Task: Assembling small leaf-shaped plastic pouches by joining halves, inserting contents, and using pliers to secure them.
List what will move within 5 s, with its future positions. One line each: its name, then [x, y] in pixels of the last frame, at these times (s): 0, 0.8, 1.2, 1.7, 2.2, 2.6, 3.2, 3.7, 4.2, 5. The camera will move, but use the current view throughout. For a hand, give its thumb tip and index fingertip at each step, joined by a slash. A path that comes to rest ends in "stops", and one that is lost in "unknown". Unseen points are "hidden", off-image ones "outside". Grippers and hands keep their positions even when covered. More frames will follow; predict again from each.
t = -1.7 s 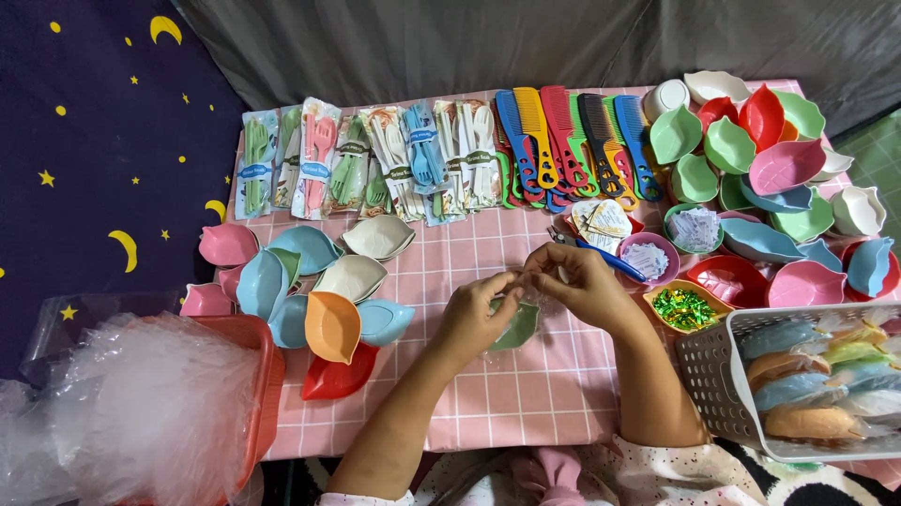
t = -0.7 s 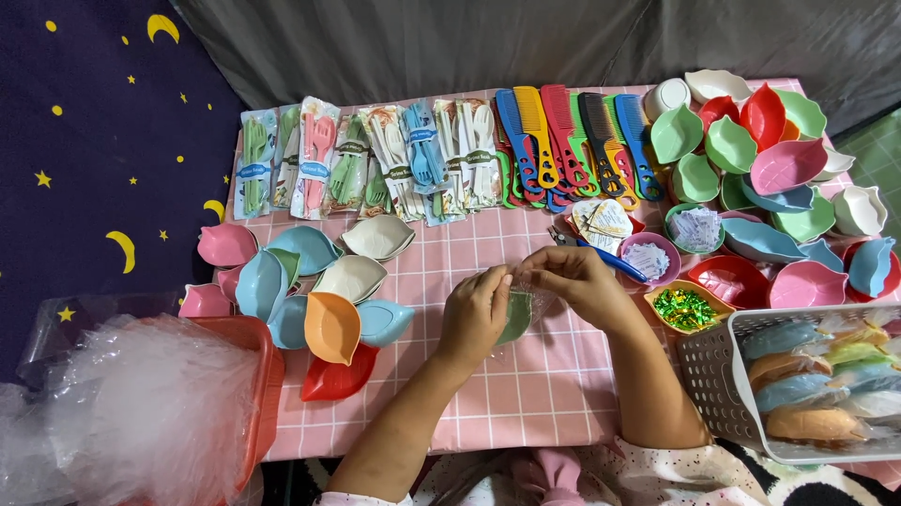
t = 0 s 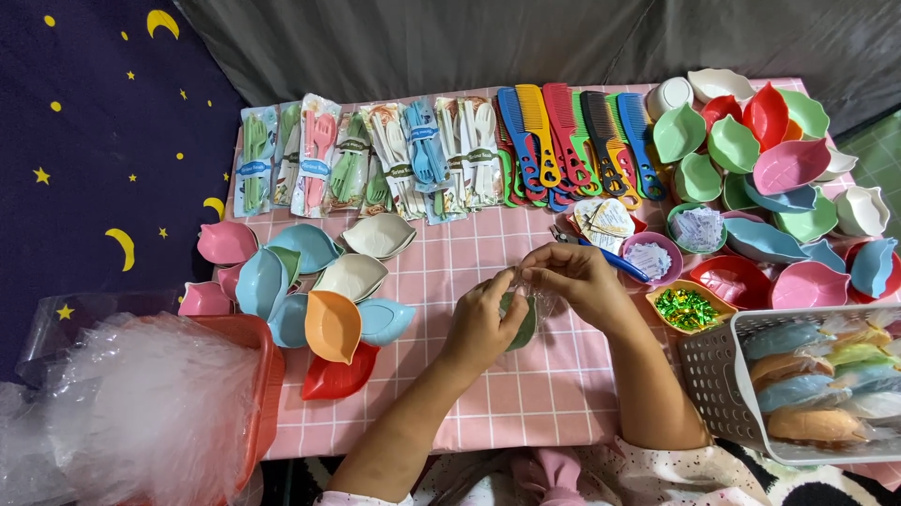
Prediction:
green leaf dish in clear bag: [520, 320] [523, 319] [518, 309] [503, 303] [503, 303] [491, 296] [504, 326] [499, 308] [494, 299] [486, 296]
left hand: [517, 294]/[518, 275] [515, 288]/[514, 284] [498, 279]/[499, 273] [484, 270]/[484, 267] [488, 262]/[494, 263] [502, 276]/[502, 254] [506, 281]/[507, 276] [487, 273]/[490, 271] [484, 268]/[486, 268] [499, 283]/[492, 257]
right hand: [520, 277]/[515, 265] [527, 268]/[531, 245] [514, 270]/[522, 231] [500, 282]/[497, 274] [499, 282]/[492, 273] [505, 271]/[496, 262] [514, 274]/[508, 254] [502, 278]/[502, 274] [500, 278]/[494, 280] [509, 274]/[505, 271]

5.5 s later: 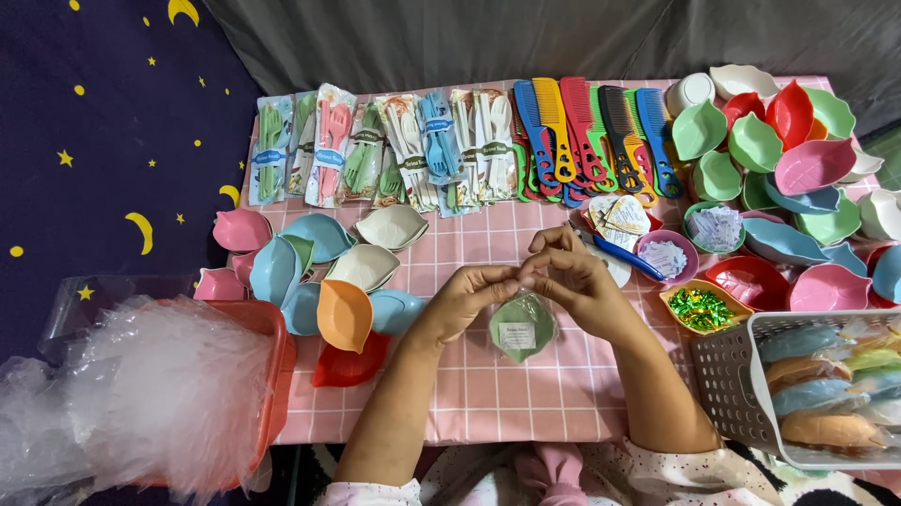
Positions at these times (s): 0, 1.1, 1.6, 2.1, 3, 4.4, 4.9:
green leaf dish in clear bag: [521, 326] [496, 273] [473, 268] [462, 272] [465, 265] [508, 310] [527, 298]
blue-handled cutting pliers: [608, 247] [608, 247] [608, 247] [608, 247] [608, 247] [591, 262] [624, 284]
left hand: [524, 281]/[537, 271] [468, 240]/[467, 238] [431, 227]/[443, 228] [416, 230]/[423, 228] [411, 228]/[416, 226] [520, 261]/[520, 259] [556, 256]/[555, 254]
right hand: [522, 282]/[518, 277] [487, 308]/[509, 237] [484, 304]/[513, 230] [508, 265]/[499, 275] [478, 297]/[496, 277] [583, 303]/[615, 244] [614, 296]/[602, 274]

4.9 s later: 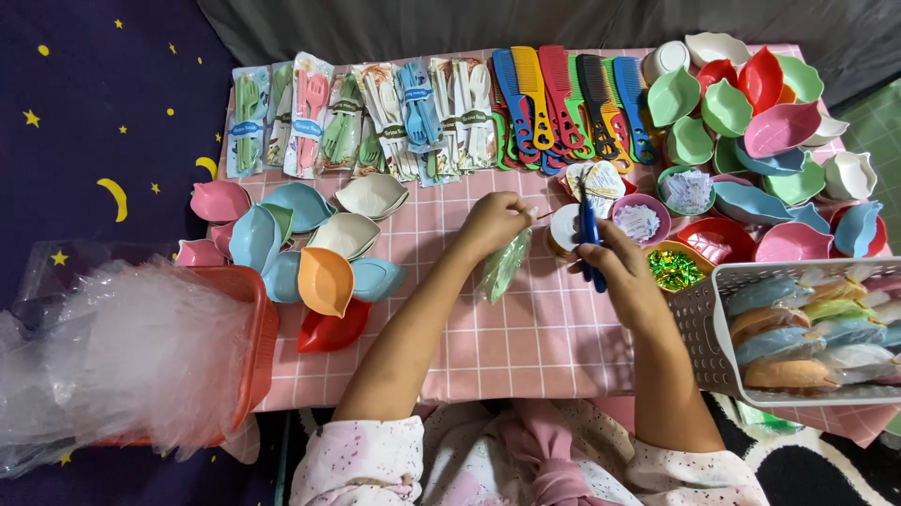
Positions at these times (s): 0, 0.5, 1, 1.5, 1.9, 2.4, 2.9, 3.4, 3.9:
green leaf dish in clear bag: [505, 263] [506, 260] [498, 272] [464, 294] [464, 304] [461, 295] [458, 293] [452, 294] [462, 298]
blue-handled cutting pliers: [590, 229] [582, 248] [586, 207] [594, 204] [590, 206] [550, 289] [543, 278] [538, 267] [537, 269]
gold twist tie: hidden hidden hidden [522, 235] [517, 246] [508, 248] [505, 248] stops
left hand: [533, 220]/[533, 219] [544, 220]/[544, 225] [536, 232]/[538, 233] [509, 254]/[510, 252] [500, 266]/[503, 261] [497, 260]/[500, 258] [493, 257]/[497, 256] [483, 257]/[484, 253] [490, 257]/[492, 252]
right hand: [585, 250]/[575, 231] [572, 261]/[567, 242] [575, 225]/[578, 195] [584, 220]/[575, 197] [585, 222]/[578, 194] [559, 296]/[550, 304] [544, 283]/[539, 294] [540, 282]/[539, 288] [532, 279]/[538, 280]

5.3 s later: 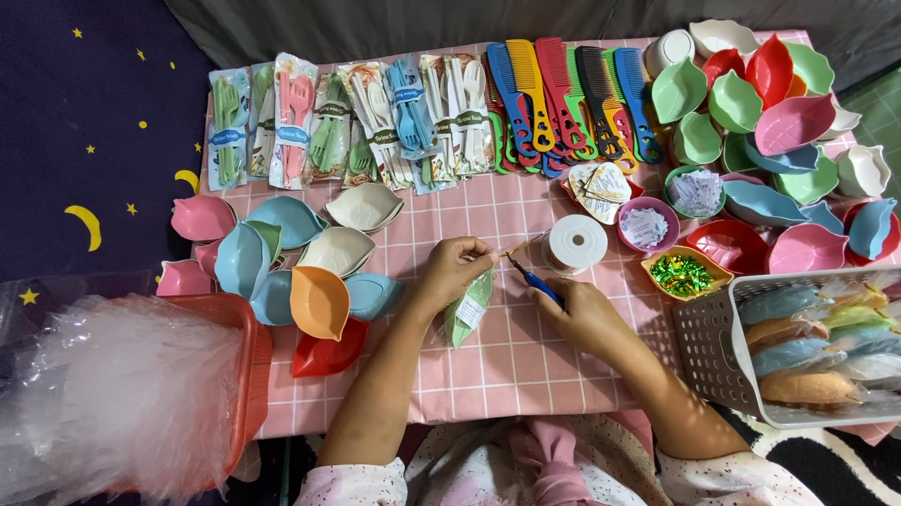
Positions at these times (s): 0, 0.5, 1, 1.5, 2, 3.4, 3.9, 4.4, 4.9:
green leaf dish in clear bag: [469, 306] [474, 305] [473, 306] [472, 306] [462, 297] [496, 291] [495, 279] [510, 271] [514, 271]
blue-handled cutting pliers: [536, 284] [539, 283] [539, 284] [537, 283] [539, 286] [563, 234] [571, 224] stops
gold twist tie: [504, 253] [505, 251] [505, 252] [505, 251] [489, 242] [505, 244] [507, 230] [491, 238] [492, 240]
left hand: [496, 259]/[497, 255] [500, 258]/[502, 254] [499, 259]/[500, 255] [498, 259]/[500, 254] [483, 248]/[485, 244] [504, 253]/[504, 247] [493, 249]/[490, 242] [482, 238]/[485, 240] [487, 248]/[486, 239]
right hand: [533, 299]/[545, 310] [536, 293]/[542, 320] [533, 295]/[539, 318] [536, 293]/[544, 318] [533, 303]/[549, 295] [526, 238]/[519, 222] [521, 222]/[519, 223] [495, 242]/[497, 243] [499, 243]/[497, 244]

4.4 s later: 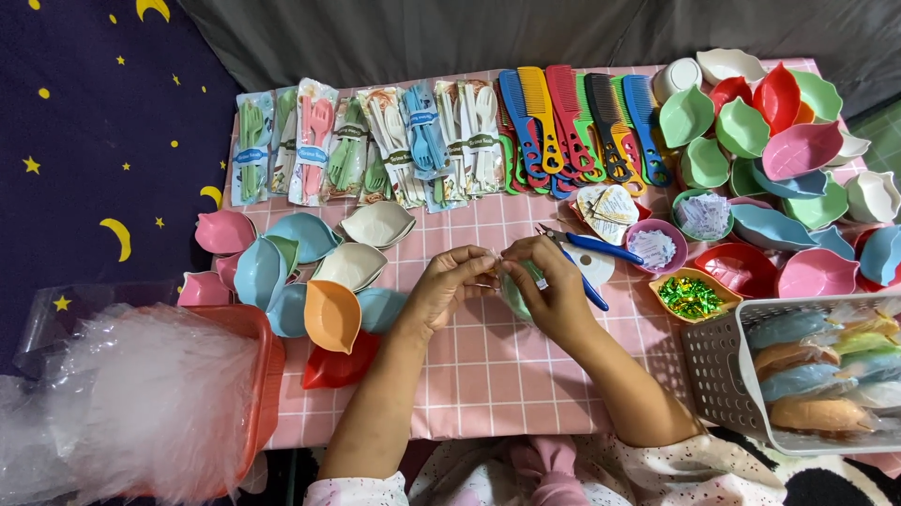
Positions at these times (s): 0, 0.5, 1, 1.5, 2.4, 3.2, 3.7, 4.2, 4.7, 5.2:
green leaf dish in clear bag: [518, 291] [522, 291] [519, 290] [520, 291] [510, 287] [504, 292] [514, 301] [508, 300] [511, 286] [505, 277]
left hand: [491, 258]/[494, 260] [496, 268]/[495, 259] [500, 268]/[501, 259] [506, 266]/[505, 254] [494, 263]/[490, 262] [505, 262]/[507, 253] [515, 268]/[519, 264] [512, 265]/[505, 245] [486, 248]/[489, 245] [482, 246]/[485, 240]
right hand: [504, 263]/[505, 264] [507, 263]/[505, 265] [506, 264]/[504, 263] [507, 266]/[507, 263] [517, 259]/[516, 260] [512, 260]/[514, 262] [512, 259]/[509, 252] [512, 256]/[512, 256] [513, 254]/[514, 243] [484, 282]/[502, 258]

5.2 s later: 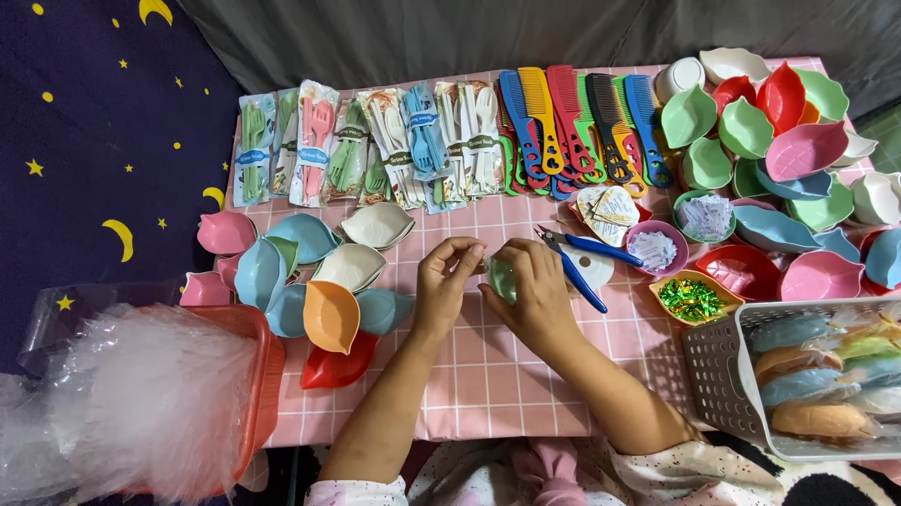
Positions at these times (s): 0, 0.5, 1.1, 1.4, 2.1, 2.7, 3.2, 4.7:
green leaf dish in clear bag: [503, 278] [500, 279] [498, 283] [498, 283] [498, 295] [502, 301] [502, 297] [511, 281]
left hand: [480, 246]/[483, 241] [485, 255]/[481, 246] [469, 248]/[473, 242] [473, 248]/[478, 240] [511, 284]/[509, 263] [509, 269]/[506, 261] [509, 267]/[507, 259] [479, 252]/[485, 254]
right hand: [482, 282]/[499, 259] [479, 283]/[495, 263] [474, 284]/[480, 257] [474, 283]/[485, 256] [503, 260]/[498, 254] [505, 258]/[503, 257] [506, 258]/[506, 259] [491, 269]/[504, 265]

